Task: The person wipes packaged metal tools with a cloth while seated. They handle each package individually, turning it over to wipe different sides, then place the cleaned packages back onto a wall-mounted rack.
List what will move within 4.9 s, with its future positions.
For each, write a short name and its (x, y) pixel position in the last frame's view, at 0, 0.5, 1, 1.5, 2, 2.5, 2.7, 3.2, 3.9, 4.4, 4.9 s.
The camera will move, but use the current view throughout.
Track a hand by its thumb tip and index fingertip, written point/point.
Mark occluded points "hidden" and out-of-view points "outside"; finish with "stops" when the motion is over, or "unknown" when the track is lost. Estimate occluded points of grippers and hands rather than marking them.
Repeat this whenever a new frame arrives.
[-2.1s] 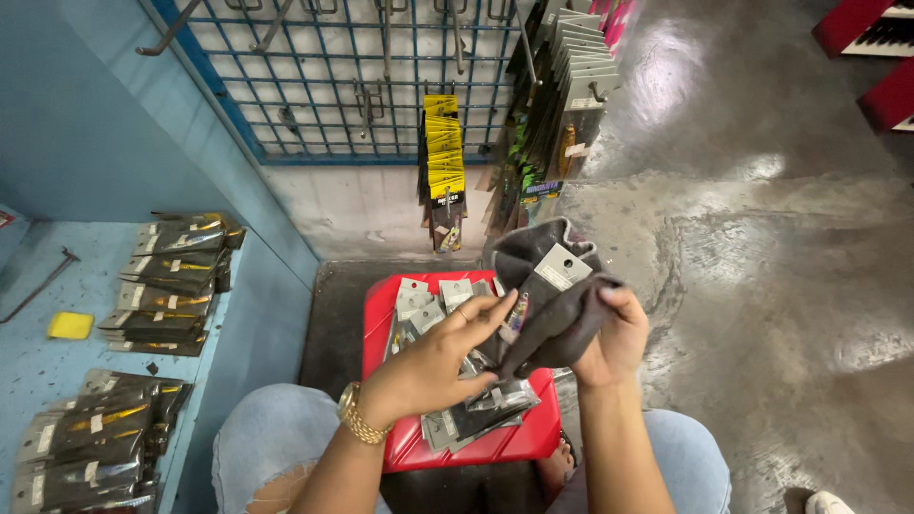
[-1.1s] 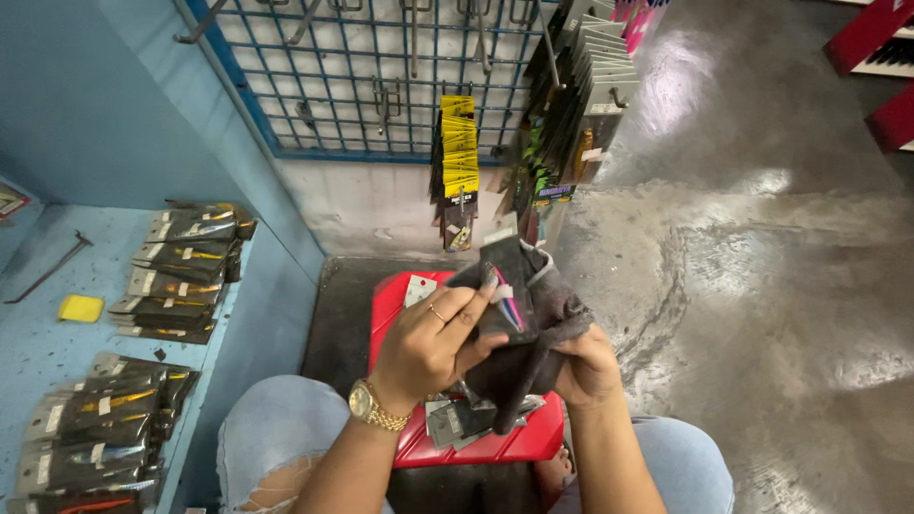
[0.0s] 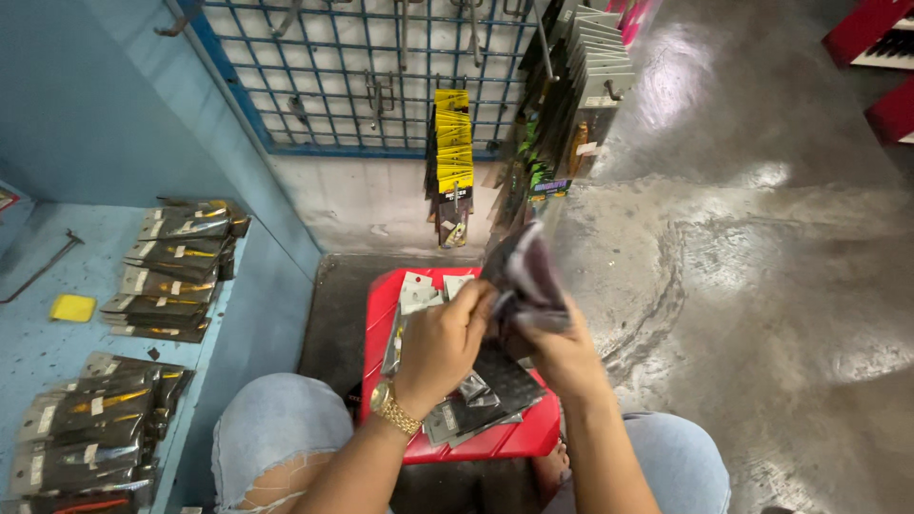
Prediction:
dark gray-purple cloth: (528, 278) (578, 274) (526, 285) (543, 305) (544, 307) (552, 313) (550, 316) (531, 325) (535, 314) stops
packaged pink metal lure: (500, 303) (529, 308) (494, 328) (508, 323) (505, 326) (498, 327) (498, 337) (499, 313) (499, 323) stops
left hand: (494, 310)/(499, 302) (503, 377)/(527, 299) (506, 360)/(515, 288) (506, 369)/(519, 301) (505, 369)/(522, 300) (487, 372)/(516, 304) (494, 378)/(523, 312) (487, 356)/(509, 292) (490, 370)/(520, 305) (480, 368)/(513, 307) (498, 364)/(514, 298)
right hand: (512, 325)/(533, 265) (581, 279)/(594, 251) (497, 315)/(574, 246) (513, 324)/(600, 251) (511, 329)/(560, 251) (543, 304)/(558, 260) (544, 298)/(561, 275) (552, 321)/(552, 262) (549, 308)/(563, 276) (548, 301)/(558, 279) (547, 301)/(563, 272)

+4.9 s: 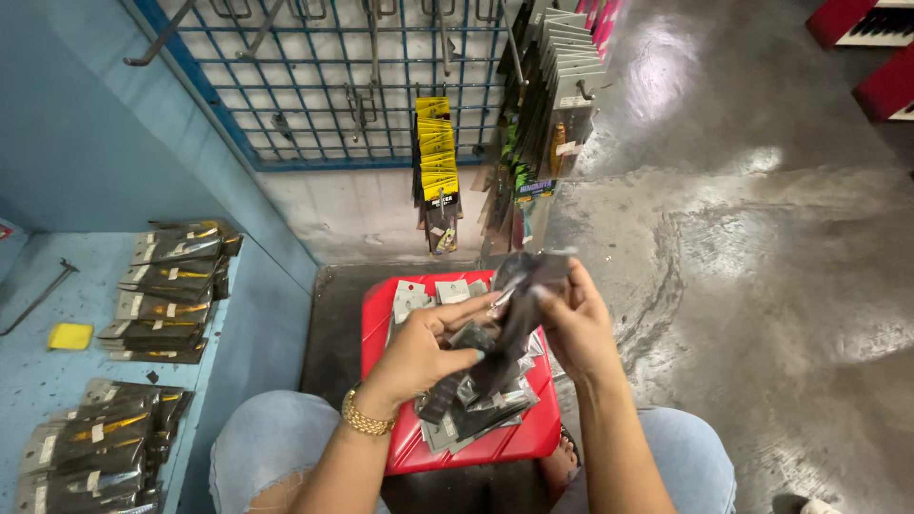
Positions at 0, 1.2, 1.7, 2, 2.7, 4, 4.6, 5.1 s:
dark gray-purple cloth: (520, 317) (565, 286) (464, 366) (466, 378) (488, 367) (536, 355) (509, 301) (511, 277)
packaged pink metal lure: (486, 326) (451, 294) (401, 282) (464, 318) (461, 319) (456, 347) (529, 140) (513, 91)
left hand: (484, 366)/(497, 300) (448, 292)/(454, 260) (406, 298)/(395, 278) (468, 310)/(452, 307) (482, 337)/(468, 347) (454, 295)/(487, 265) (514, 127)/(519, 119) (513, 112)/(517, 111)
right hand: (533, 300)/(546, 270) (570, 323)/(529, 280) (467, 363)/(477, 357) (470, 324)/(494, 274) (492, 321)/(496, 318) (600, 285)/(585, 289) (529, 180)/(554, 142) (522, 168)/(538, 107)

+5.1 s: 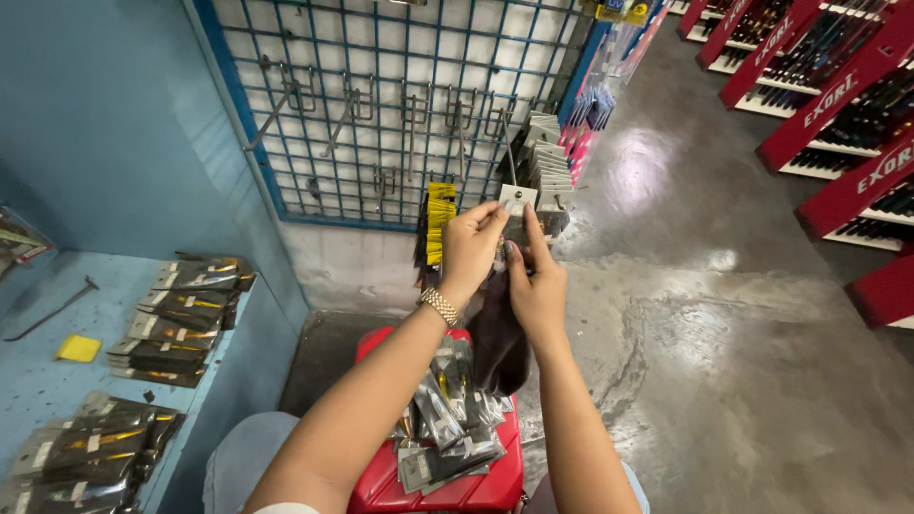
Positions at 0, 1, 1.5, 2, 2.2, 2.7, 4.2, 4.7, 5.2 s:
dark gray-purple cloth: (497, 336) (484, 351) (494, 362) (508, 385) (508, 409) (560, 316) (565, 242) (548, 296) (527, 389)
packaged pink metal lure: (514, 228) (500, 150) stops
left hand: (510, 216)/(513, 215) (498, 125)/(500, 141) (486, 177)/(478, 178) (498, 311)/(506, 299) (519, 444)/(519, 381) (508, 188)/(508, 160) (557, 155)/(544, 118) (545, 204)/(538, 163) (527, 382)/(528, 377)
right hand: (513, 256)/(528, 218) (493, 335)/(503, 308) (516, 340)/(523, 319) (534, 362)/(544, 342) (532, 380)/(530, 370) (604, 220)/(575, 204) (578, 137)/(571, 116) (554, 232)/(587, 179) (523, 366)/(528, 338)

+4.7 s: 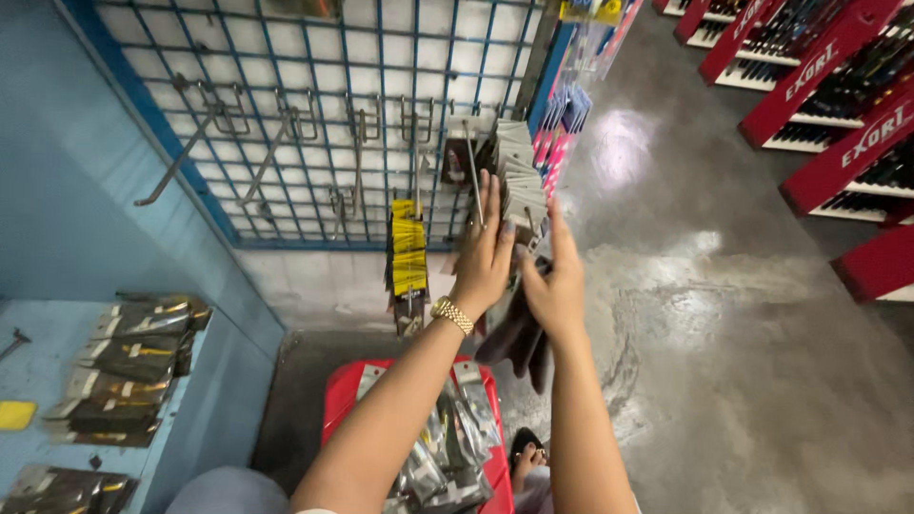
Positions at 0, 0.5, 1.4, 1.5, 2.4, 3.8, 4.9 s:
dark gray-purple cloth: (520, 340) (499, 459) (558, 503) (561, 513) (500, 459) (503, 410) (493, 388)
packaged silver metal lure: (385, 482) (385, 482) (385, 482) (385, 482) (407, 450) (445, 397) (431, 415)
left hand: (510, 232)/(499, 186) (499, 450)/(502, 439) outside outside (411, 462)/(394, 439) (438, 404)/(434, 392) (444, 421)/(435, 416)
right hand: (523, 262)/(556, 203) (493, 434)/(497, 399) (539, 509)/(547, 443) (544, 504)/(552, 441) (501, 461)/(519, 413) (502, 400)/(513, 372) (494, 386)/(501, 384)

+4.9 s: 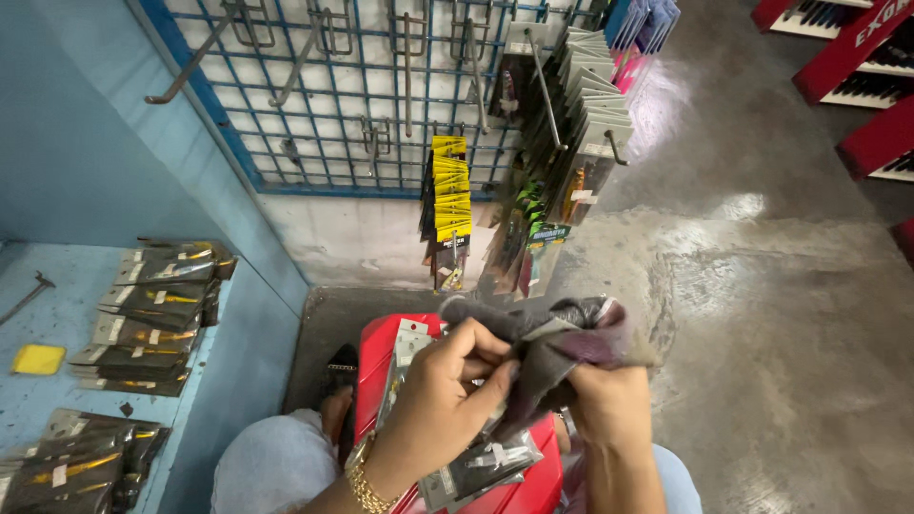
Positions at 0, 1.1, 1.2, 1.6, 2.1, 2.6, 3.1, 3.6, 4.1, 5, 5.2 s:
dark gray-purple cloth: (564, 343) (569, 342) (566, 348) (567, 351) (562, 327) (539, 333) (533, 349) (541, 353) (537, 350) (540, 342) (537, 337)
packaged silver metal lure: (511, 368) (527, 349) (524, 349) (525, 353) (497, 334) (512, 324) (502, 326) (498, 334) (502, 326) (503, 314) (511, 311)
left hand: (517, 377)/(506, 372) (514, 371)/(506, 393) (519, 381)/(527, 384) (516, 384)/(506, 404) (489, 341)/(497, 326) (485, 352)/(496, 325) (472, 339)/(501, 327) (480, 336)/(464, 376) (485, 333)/(505, 349) (484, 330)/(494, 352) (484, 334)/(511, 368)
right hand: (566, 340)/(575, 338) (540, 371)/(556, 367) (539, 360)/(554, 354) (555, 342)/(572, 329) (549, 361)/(553, 336) (522, 368)/(521, 355) (513, 379)/(512, 366) (529, 377)/(532, 331) (534, 380)/(528, 340) (516, 349)/(512, 334) (513, 349)/(516, 341)

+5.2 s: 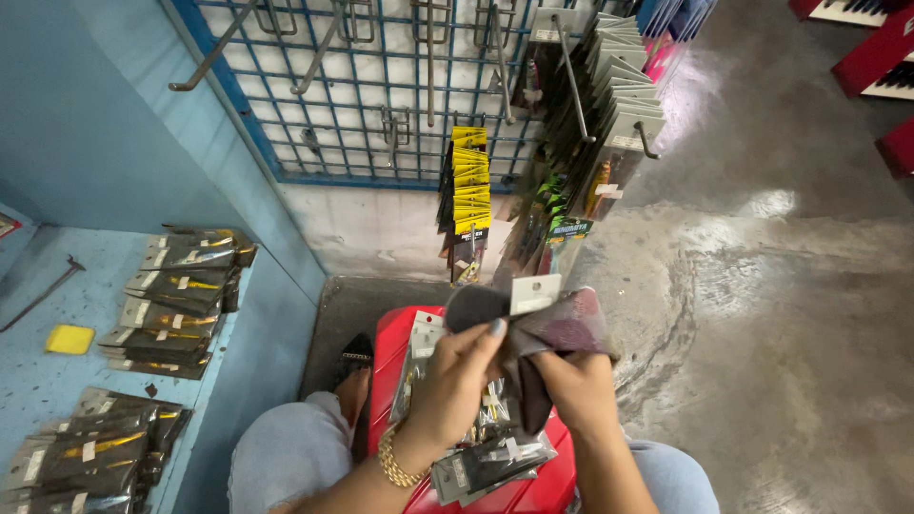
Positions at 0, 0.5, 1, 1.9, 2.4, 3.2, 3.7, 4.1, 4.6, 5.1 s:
dark gray-purple cloth: (554, 336) (558, 335) (558, 338) (572, 335) (592, 339) (548, 354) (550, 351) (543, 350) stops
packaged silver metal lure: (528, 308) (539, 311) (549, 313) (515, 304) (494, 298) (504, 305) (479, 298) (475, 295) (479, 293) (485, 295)
left hand: (501, 332)/(527, 366) (509, 353)/(533, 337) (525, 371)/(545, 373) (538, 388)/(557, 372) (482, 330)/(491, 305) (493, 328)/(479, 373) (458, 315)/(468, 327) (453, 315)/(458, 338) (455, 313)/(458, 337) (461, 317)/(469, 335)
right hand: (529, 347)/(532, 338) (529, 348)/(536, 336) (545, 343)/(563, 312) (595, 330)/(608, 310) (561, 380)/(534, 326) (531, 353)/(556, 325) (515, 363)/(555, 339) (509, 353)/(543, 339) (505, 355)/(541, 337) (529, 356)/(555, 332)

